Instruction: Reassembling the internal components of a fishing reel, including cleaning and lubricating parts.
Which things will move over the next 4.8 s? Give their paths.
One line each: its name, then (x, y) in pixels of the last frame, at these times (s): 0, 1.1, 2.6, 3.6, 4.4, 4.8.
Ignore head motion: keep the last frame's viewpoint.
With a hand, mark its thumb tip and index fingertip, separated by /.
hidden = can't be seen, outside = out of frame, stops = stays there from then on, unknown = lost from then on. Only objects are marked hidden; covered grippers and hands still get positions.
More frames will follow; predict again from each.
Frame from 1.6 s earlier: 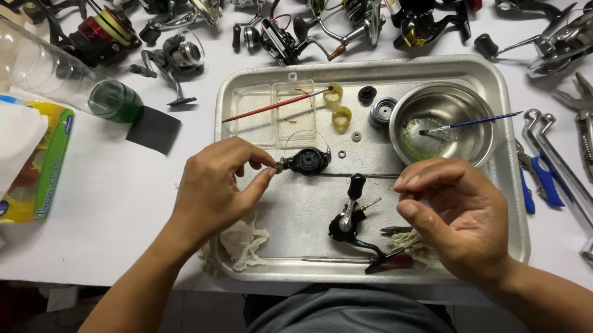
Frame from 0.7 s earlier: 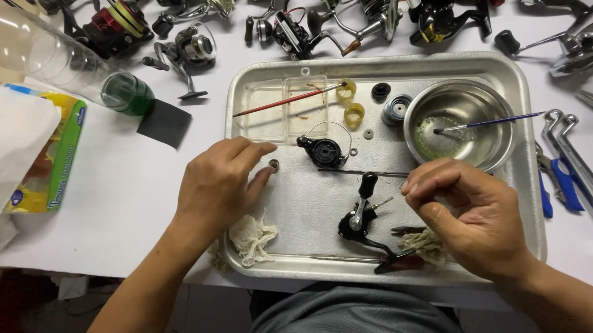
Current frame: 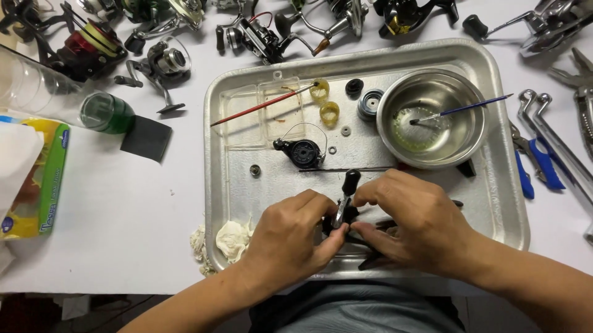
silver reel crank handle with black knob: (344, 201) (338, 208) (341, 174) (343, 175) (334, 152) (349, 124)
black reel body: (337, 226) (315, 231) (316, 211) (321, 221) stops
blue paintbrush: (460, 108) (460, 108) (460, 108) (460, 108) (460, 108) (473, 110)
left hand: (343, 226)/(331, 216) (327, 217)/(323, 207) (345, 175)/(348, 169) (345, 177)/(333, 167) (333, 158)/(330, 151) (336, 122)/(339, 119)
right hand: (353, 220)/(358, 202) (346, 230)/(350, 199) (372, 194)/(383, 182) (365, 190)/(381, 184) (478, 118)/(498, 89) (497, 116)/(502, 108)

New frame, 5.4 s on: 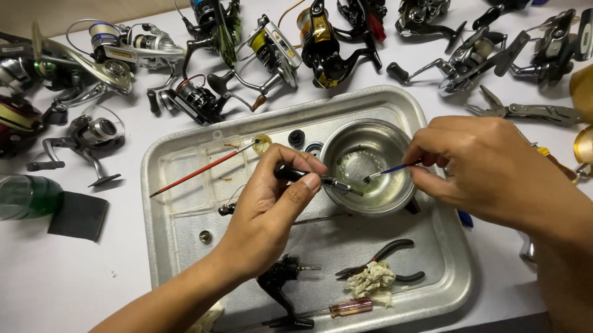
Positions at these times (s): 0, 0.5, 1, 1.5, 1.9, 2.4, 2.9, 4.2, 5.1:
silver reel crank handle with black knob: (317, 179) (323, 182) (332, 188) (338, 189) (341, 190) (344, 194) (328, 173) (344, 190) (345, 187)
blue paintbrush: (410, 166) (404, 162) (416, 192) (425, 190) (420, 201) (398, 203) (402, 165) (390, 198) (401, 195)
left hand: (312, 178)/(312, 171) (317, 177)/(321, 173) (333, 186)/(330, 178) (336, 193)/(326, 176) (337, 198)/(325, 194) (339, 201)/(330, 200) (317, 184)/(323, 173) (334, 197)/(338, 192) (335, 197)/(341, 197)
right hand: (412, 172)/(415, 166) (390, 174)/(385, 162) (407, 194)/(412, 188) (417, 189)/(428, 189) (414, 200)/(418, 197) (396, 206)/(392, 197) (388, 174)/(389, 164) (391, 206)/(385, 200) (396, 194)/(404, 192)

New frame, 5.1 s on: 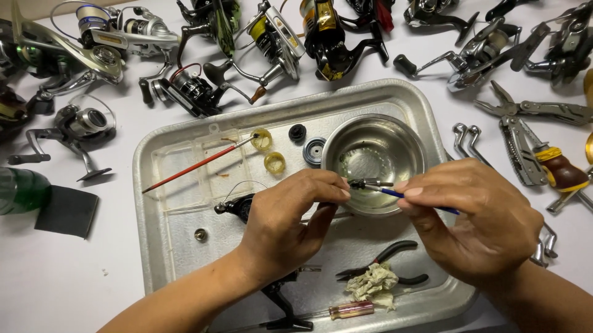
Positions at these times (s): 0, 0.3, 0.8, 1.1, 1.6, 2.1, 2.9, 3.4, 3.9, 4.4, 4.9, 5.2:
silver reel crank handle with black knob: (347, 187) (349, 188) (361, 196) (370, 200) (367, 201) (338, 181) (337, 175) (347, 188) (346, 189) (361, 204) (362, 192) (363, 189)
blue paintbrush: (408, 197) (409, 192) (451, 166) (440, 167) (432, 172) (442, 181) (461, 176) (417, 192) (426, 203) (425, 170) (429, 168) (433, 163)
left hand: (337, 197)/(343, 198) (338, 200)/(342, 201) (357, 235)/(355, 233) (366, 243)/(355, 246) (362, 237)/(352, 242) (330, 189)/(332, 175) (335, 188)/(319, 192) (342, 195)/(322, 207) (344, 197)/(324, 207) (354, 214)/(331, 206) (361, 209)/(359, 189) (360, 209)/(359, 197)
right hand: (402, 195)/(412, 194) (400, 190)/(408, 188) (459, 160)/(469, 140) (443, 163)/(445, 146) (428, 173)/(434, 163) (438, 183)/(450, 178) (461, 172)/(483, 170) (408, 191)/(422, 188) (420, 204)/(426, 200) (400, 176)/(400, 159) (406, 178)/(404, 169) (404, 173)/(403, 168)

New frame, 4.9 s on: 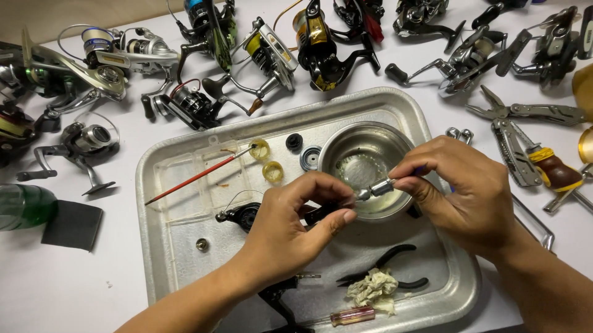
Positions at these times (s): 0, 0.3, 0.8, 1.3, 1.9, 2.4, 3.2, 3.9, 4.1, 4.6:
silver reel crank handle with black knob: (354, 198) (355, 195) (349, 191) (350, 193) (349, 192) (343, 189) (343, 188) (331, 189) (331, 188) (325, 182)
blue paintbrush: (417, 173) (421, 167) (418, 166) (422, 194) (417, 192) (449, 203) (429, 189) (453, 207) (446, 209) (404, 166)
left hand: (353, 215)/(351, 195) (353, 214)/(353, 202) (347, 207)/(345, 202) (348, 204)/(349, 202) (347, 203)/(348, 201) (340, 195)/(340, 197) (339, 194)/(342, 193) (336, 192)/(329, 193) (333, 191)/(319, 182) (331, 190)/(322, 179)
right hand: (395, 183)/(393, 174) (394, 178)/(393, 173) (403, 171)/(403, 158) (421, 199)/(432, 190) (413, 195)/(420, 189) (453, 204)/(459, 197) (425, 190)/(436, 183) (454, 207)/(469, 202) (452, 210)/(460, 206) (387, 174)/(389, 164)

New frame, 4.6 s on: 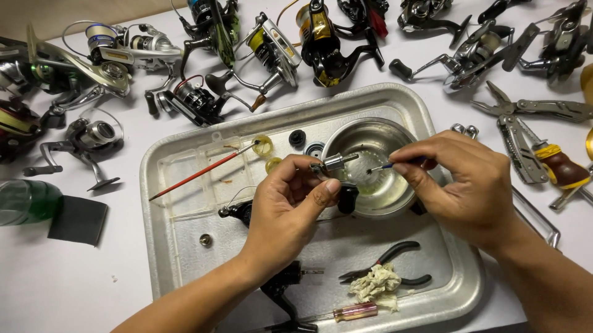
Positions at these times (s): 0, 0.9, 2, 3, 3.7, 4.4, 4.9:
silver reel crank handle with black knob: (330, 179) (335, 185) (338, 188) (337, 188) (338, 185) (328, 182) (342, 200)
blue paintbrush: (410, 163) (413, 216) (434, 201) (435, 158) (391, 166) stops
crumpled stained rag: (375, 285) (375, 285) (375, 285) (375, 285) (375, 285) (367, 298) (354, 226)
left hand: (335, 186)/(326, 175) (340, 192)/(330, 182) (342, 196)/(334, 183) (338, 191)/(341, 173) (340, 196)/(332, 183) (332, 189)/(321, 186) (352, 211)/(344, 199)
right hand: (392, 170)/(395, 160) (421, 227)/(428, 220) (435, 198)/(444, 196) (432, 158)/(449, 148) (401, 207)/(418, 192) (369, 299)/(394, 290) (364, 236)/(363, 212)

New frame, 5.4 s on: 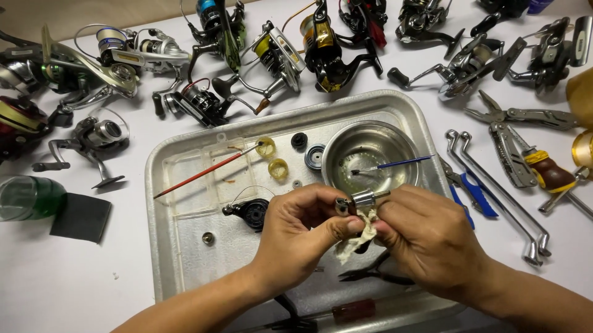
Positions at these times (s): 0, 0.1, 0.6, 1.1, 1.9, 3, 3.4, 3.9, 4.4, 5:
silver reel crank handle with black knob: (350, 209) (350, 209) (354, 213) (349, 214) (326, 193) (347, 219) (362, 251) (355, 224) (356, 226) (348, 213)
crumpled stained rag: (358, 236) (361, 234) (358, 240) (378, 238) (422, 225) (385, 228) (376, 207) (368, 228) (363, 225) (375, 227)
left hand: (361, 222)/(354, 213) (360, 222)/(352, 211) (360, 225)/(353, 216) (361, 221)/(354, 215) (327, 185)/(322, 170) (357, 224)/(361, 180) (367, 256)/(391, 201) (356, 224)/(342, 212) (357, 230)/(355, 204) (360, 230)/(337, 208)
right hand: (373, 227)/(380, 232) (375, 222)/(385, 233) (369, 238)/(339, 215) (377, 224)/(347, 230) (456, 235)/(437, 236) (400, 228)/(387, 209) (377, 211)/(381, 204) (369, 237)/(369, 225) (362, 235)/(367, 225) (361, 241)/(367, 236)

